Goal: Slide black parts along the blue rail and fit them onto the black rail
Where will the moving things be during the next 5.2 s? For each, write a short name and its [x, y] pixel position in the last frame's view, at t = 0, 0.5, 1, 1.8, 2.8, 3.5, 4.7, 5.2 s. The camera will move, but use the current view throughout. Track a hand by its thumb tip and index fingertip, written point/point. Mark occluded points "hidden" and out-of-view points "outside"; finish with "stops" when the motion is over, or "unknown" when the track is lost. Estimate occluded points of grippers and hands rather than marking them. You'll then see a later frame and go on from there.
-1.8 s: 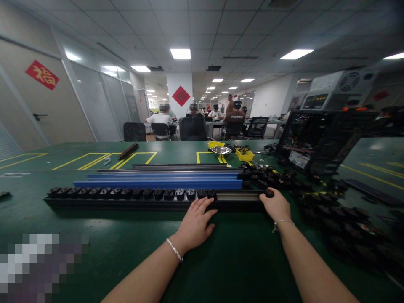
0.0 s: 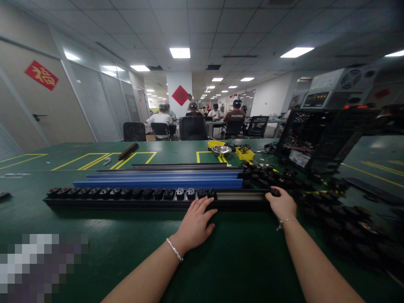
black plastic part: [275, 193] [278, 193] [279, 189] [279, 185] hidden hidden hidden hidden
left hand: [212, 226]/[218, 211] [212, 226]/[218, 211] [211, 226]/[219, 211] [213, 224]/[219, 210] [208, 215]/[211, 213] stops

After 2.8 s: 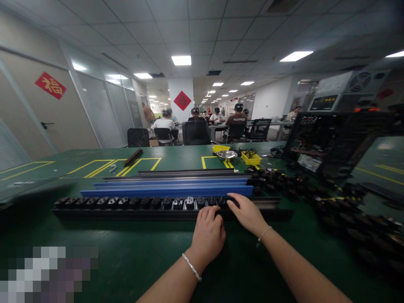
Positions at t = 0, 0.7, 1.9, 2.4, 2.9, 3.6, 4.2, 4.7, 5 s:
black plastic part: [223, 202] [226, 203] [229, 203] [229, 202] [229, 202] [231, 202] [232, 202] stops
right hand: [231, 200]/[228, 194] [221, 203]/[222, 197] [224, 202]/[226, 200] [225, 202]/[229, 202] [227, 202]/[229, 200] [228, 203]/[231, 202] [229, 203]/[232, 202] stops

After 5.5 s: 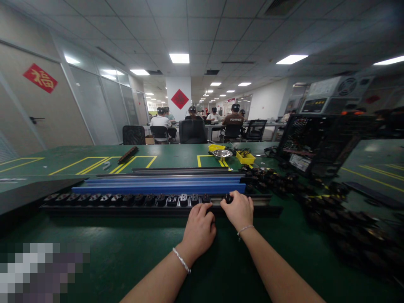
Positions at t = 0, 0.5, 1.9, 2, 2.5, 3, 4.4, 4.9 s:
black plastic part: [229, 199] [230, 199] [234, 199] [234, 199] [235, 199] [236, 199] [240, 200] [242, 200]
right hand: [226, 200]/[228, 198] [228, 200]/[230, 198] [230, 199]/[233, 198] [230, 200]/[233, 198] [231, 200]/[234, 199] [233, 200]/[235, 199] [236, 201]/[238, 201] [237, 200]/[239, 199]

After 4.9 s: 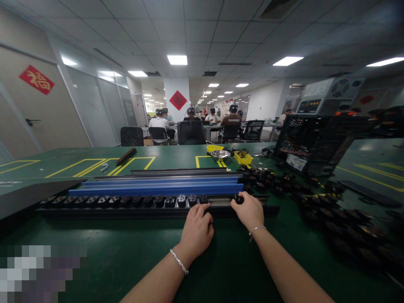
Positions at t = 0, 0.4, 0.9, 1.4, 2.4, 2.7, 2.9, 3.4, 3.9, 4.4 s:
black plastic part: [239, 199] [240, 199] [241, 199] [243, 199] [244, 199] [246, 199] [246, 199] [247, 199] [249, 199] [251, 199]
right hand: [235, 200]/[237, 199] [236, 200]/[238, 197] [237, 200]/[239, 200] [239, 200]/[240, 198] [240, 201]/[242, 200] [242, 201]/[244, 199] [242, 200]/[244, 199] [243, 200]/[244, 199] [244, 200]/[246, 199] [246, 200]/[248, 199]

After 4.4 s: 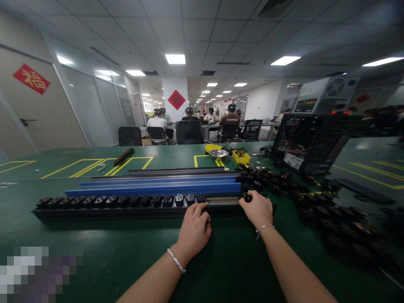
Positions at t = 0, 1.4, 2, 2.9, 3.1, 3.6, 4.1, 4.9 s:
black plastic part: [248, 198] [251, 198] [252, 198] [253, 198] [254, 197] [255, 198] stops
right hand: [244, 199]/[246, 197] [247, 199]/[249, 198] [248, 198]/[250, 198] [249, 198]/[251, 198] [250, 198]/[251, 198] [250, 198]/[253, 196] stops

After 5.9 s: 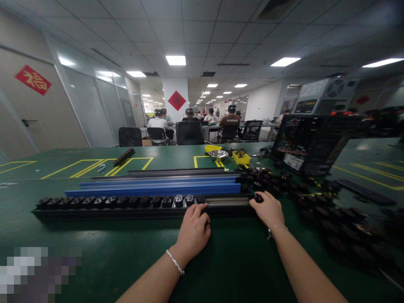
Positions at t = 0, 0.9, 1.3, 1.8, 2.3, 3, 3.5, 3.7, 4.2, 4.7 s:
black plastic part: [259, 199] [262, 198] [262, 198] [266, 198] [267, 198] [269, 198] [272, 199] [275, 199] [287, 203] hidden
right hand: [253, 199]/[254, 195] [256, 199]/[257, 194] [256, 199]/[260, 192] [259, 199]/[262, 193] [261, 199]/[263, 193] [263, 199]/[264, 192] [266, 199]/[269, 195] [270, 199]/[272, 195] [279, 201]/[283, 199] [267, 196]/[269, 192]

